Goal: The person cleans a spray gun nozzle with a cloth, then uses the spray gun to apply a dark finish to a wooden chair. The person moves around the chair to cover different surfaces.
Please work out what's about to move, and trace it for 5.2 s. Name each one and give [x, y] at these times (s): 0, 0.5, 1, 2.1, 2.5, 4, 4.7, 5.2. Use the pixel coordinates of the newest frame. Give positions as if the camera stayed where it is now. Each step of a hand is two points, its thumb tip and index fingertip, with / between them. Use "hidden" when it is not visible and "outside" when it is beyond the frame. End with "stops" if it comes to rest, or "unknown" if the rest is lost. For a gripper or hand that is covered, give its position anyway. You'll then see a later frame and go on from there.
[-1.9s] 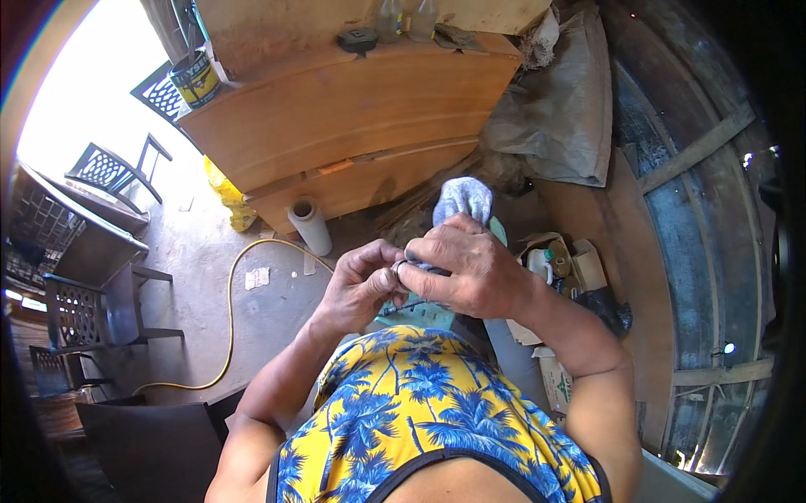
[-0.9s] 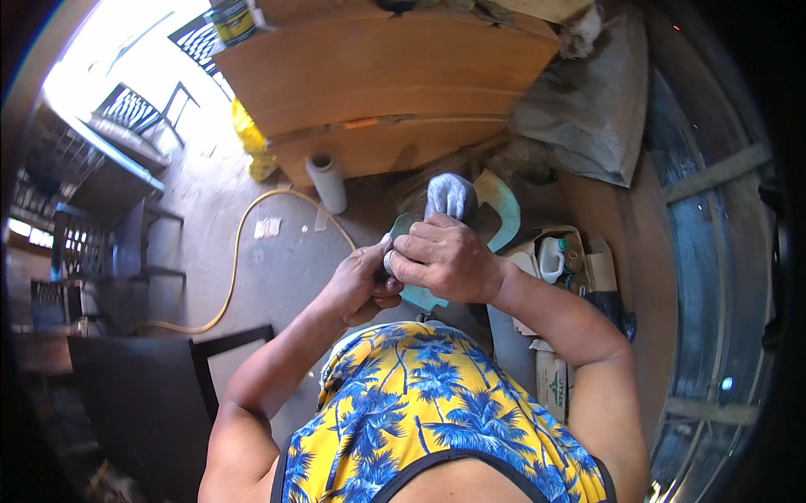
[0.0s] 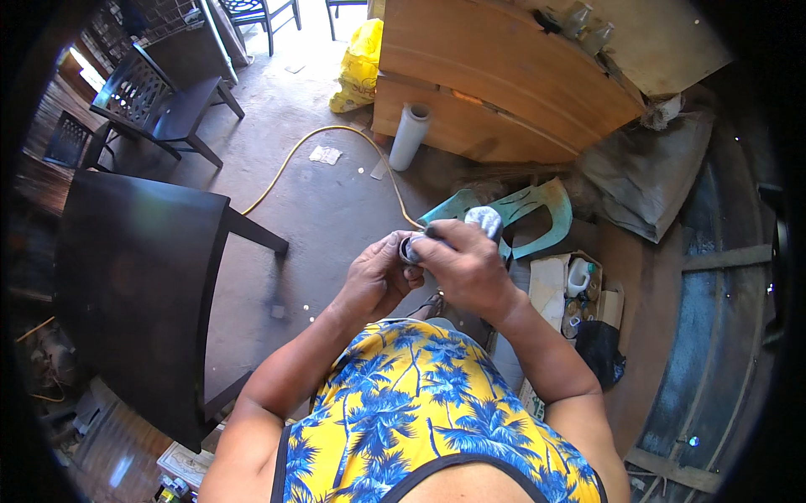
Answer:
grey-blue cloth rag: [479, 224] [422, 251] [473, 200] [483, 211] [471, 196] [493, 224] [498, 225] [439, 245]
round metal spray gun nozzle: [409, 249] [412, 246] [427, 248] [410, 228] [416, 258] [422, 252] [429, 242] [428, 241]
left hand: [391, 233]/[418, 237] [408, 234]/[418, 233] [415, 226]/[434, 245] [397, 217]/[423, 217] [411, 228]/[425, 256] [410, 226]/[427, 246] [408, 239]/[428, 224] [427, 246]/[434, 228]
right hand: [430, 260]/[423, 244] [425, 249]/[419, 233] [439, 245]/[437, 237] [424, 236]/[419, 222] [440, 260]/[422, 256] [451, 257]/[431, 241] [449, 251]/[445, 232] [440, 252]/[437, 235]

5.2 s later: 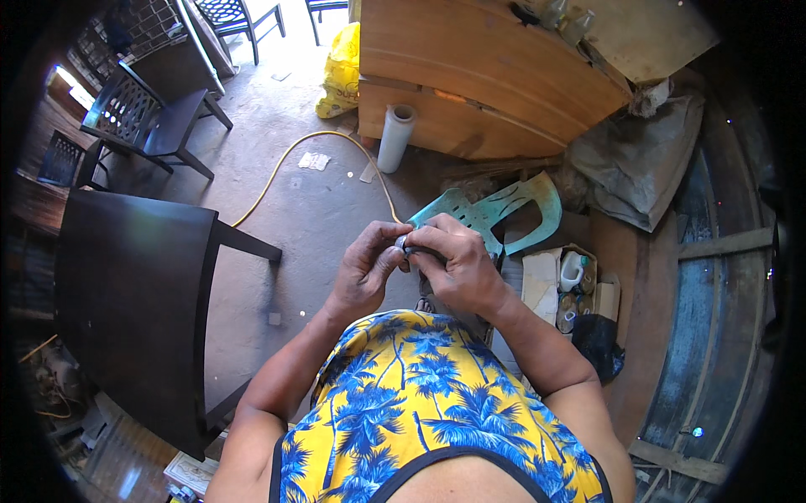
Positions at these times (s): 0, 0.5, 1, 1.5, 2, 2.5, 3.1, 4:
grey-blue cloth rag: [414, 250] [457, 222] [439, 206] [404, 254] [420, 292] [416, 267] [425, 258] [382, 283]
round metal spray gun nozzle: [403, 246] [400, 246] [393, 258] [396, 250] [403, 241] [392, 245] [377, 279] [354, 271]
left hand: [402, 253]/[410, 233] [393, 236]/[408, 240] [388, 230]/[392, 259] [382, 241]/[399, 239] [397, 254]/[407, 235] [396, 253]/[393, 235] [359, 257]/[396, 273] [376, 265]/[373, 270]
right hand: [416, 257]/[412, 241] [410, 251]/[406, 248] [415, 265]/[400, 257] [417, 258]/[402, 250] [406, 245]/[402, 243] [401, 254]/[396, 245] [432, 244]/[437, 223] [391, 247]/[383, 240]

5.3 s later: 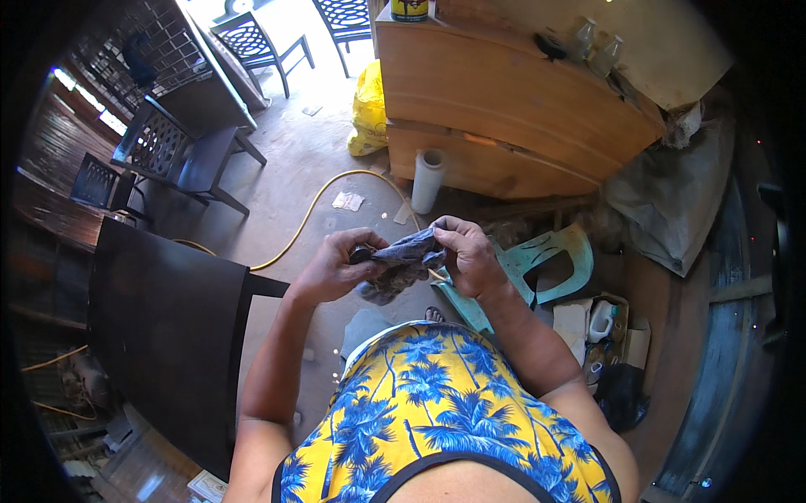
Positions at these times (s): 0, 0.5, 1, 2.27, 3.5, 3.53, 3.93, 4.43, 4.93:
grey-blue cloth rag: [401, 263] [384, 224] [389, 220] [398, 256] [365, 267] [364, 266] [387, 261] [371, 233] [372, 223]
round metal spray gun nozzle: [361, 255] [352, 223] [352, 210] [369, 250] [359, 228] [359, 227] [361, 229] [363, 217] [360, 223]
left hand: [385, 269]/[387, 254] [375, 230]/[373, 215] [370, 204]/[368, 208] [359, 229]/[375, 234] [350, 217]/[369, 232] [349, 217]/[369, 227] [339, 216]/[374, 224] [353, 218]/[368, 209] [346, 210]/[364, 230]
right hand: [434, 230]/[428, 235] [407, 198]/[401, 200] [396, 228]/[399, 211] [392, 234]/[394, 225] [372, 243]/[358, 221] [371, 241]/[360, 220] [392, 228]/[388, 223] [363, 234]/[368, 219] [370, 235]/[357, 222]

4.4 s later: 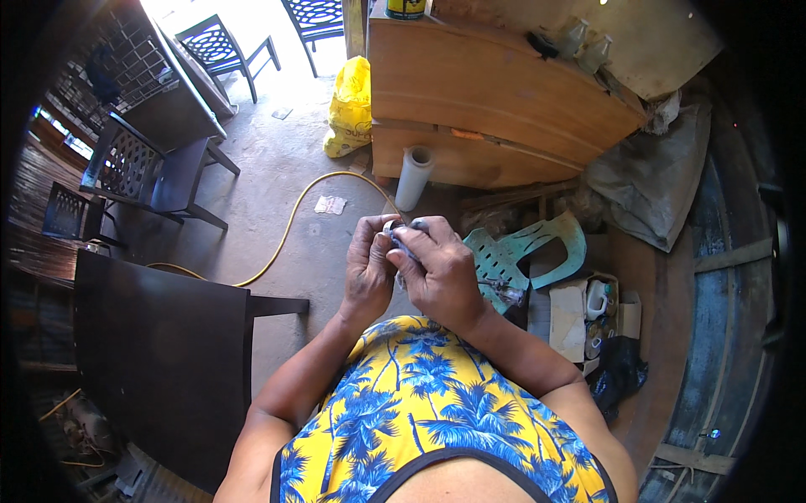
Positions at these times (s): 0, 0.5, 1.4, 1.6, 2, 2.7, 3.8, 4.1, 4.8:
grey-blue cloth rag: [408, 249] [409, 238] [390, 252] [393, 242] [430, 232] [389, 305] [389, 313] [420, 274] [384, 310]
round metal spray gun nozzle: [392, 231] [392, 238] [380, 230] [381, 248] [384, 265] [371, 256] [366, 261] [356, 260] [378, 298]
left hand: [383, 233]/[396, 222] [377, 226]/[396, 245] [364, 210]/[379, 228] [371, 220]/[380, 249] [378, 238]/[386, 268] [356, 244]/[366, 249] [360, 262]/[365, 243] [331, 240]/[368, 255] [366, 284]/[381, 293]
right hand: [400, 250]/[403, 234] [407, 251]/[394, 239] [394, 244]/[381, 235] [402, 262]/[384, 260] [411, 275]/[390, 257] [391, 283]/[368, 262] [401, 279]/[363, 261] [441, 255]/[414, 226] [390, 305]/[375, 287]

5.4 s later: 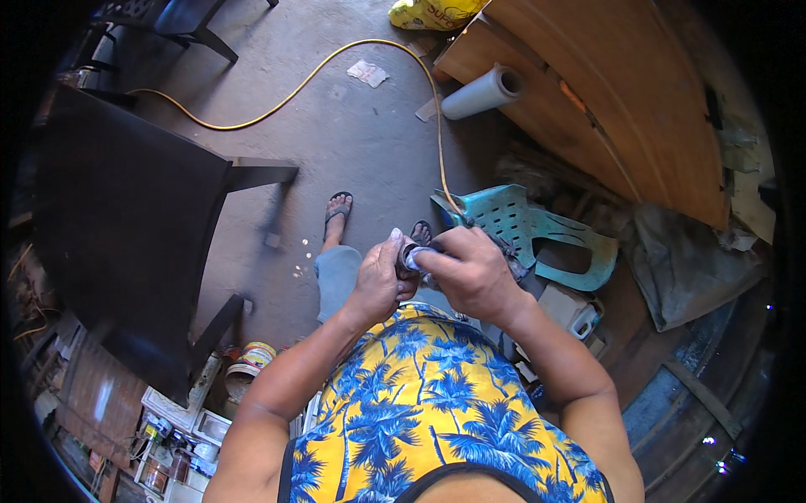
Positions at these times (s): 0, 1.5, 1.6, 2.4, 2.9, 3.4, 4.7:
grey-blue cloth rag: [418, 258] [409, 270] [410, 274] [420, 260] [421, 255] [406, 252] [461, 274]
round metal spray gun nozzle: [408, 258] [405, 267] [405, 273] [407, 258] [402, 242] [400, 243] [404, 252]
left hand: [392, 230]/[414, 252] [397, 238]/[410, 261] [398, 242]/[410, 264] [394, 228]/[408, 254] [385, 223]/[399, 233] [387, 215]/[406, 244] [398, 214]/[417, 259]
right hand: [438, 265]/[427, 255] [428, 274]/[415, 268] [420, 272]/[412, 266] [415, 261]/[416, 251] [404, 244]/[402, 242] [413, 256]/[409, 249] [447, 272]/[447, 261]

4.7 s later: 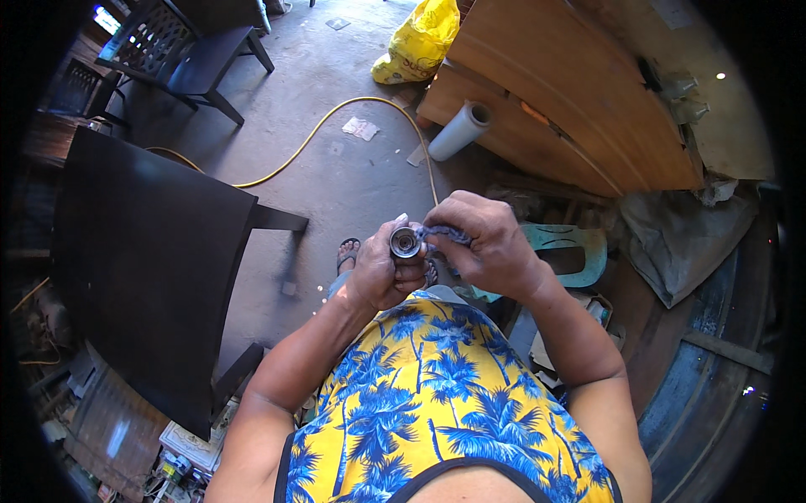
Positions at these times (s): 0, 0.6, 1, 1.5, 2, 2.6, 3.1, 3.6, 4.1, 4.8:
grey-blue cloth rag: [445, 235] [421, 234] [421, 229] [423, 211] [428, 203] [421, 256] [463, 205] [487, 204] [455, 222] [418, 232]
round metal spray gun nozzle: [404, 243] [406, 232] [404, 210] [410, 208] [412, 202] [434, 196] [444, 192] [417, 210] [399, 243] [405, 236]
left hand: [396, 215]/[415, 245] [392, 209]/[414, 231] [390, 188]/[403, 207] [397, 182]/[412, 211] [403, 184]/[406, 199] [442, 201]/[429, 182] [443, 175]/[431, 186] [410, 182]/[427, 218] [392, 222]/[416, 239] [393, 214]/[408, 235]
right hand: [434, 237]/[431, 225] [412, 236]/[416, 224] [408, 212]/[407, 214] [418, 209]/[417, 202] [423, 199]/[426, 197] [435, 198]/[423, 199] [453, 204]/[461, 205] [482, 206]/[487, 203] [454, 224]/[459, 211] [430, 251]/[410, 227]

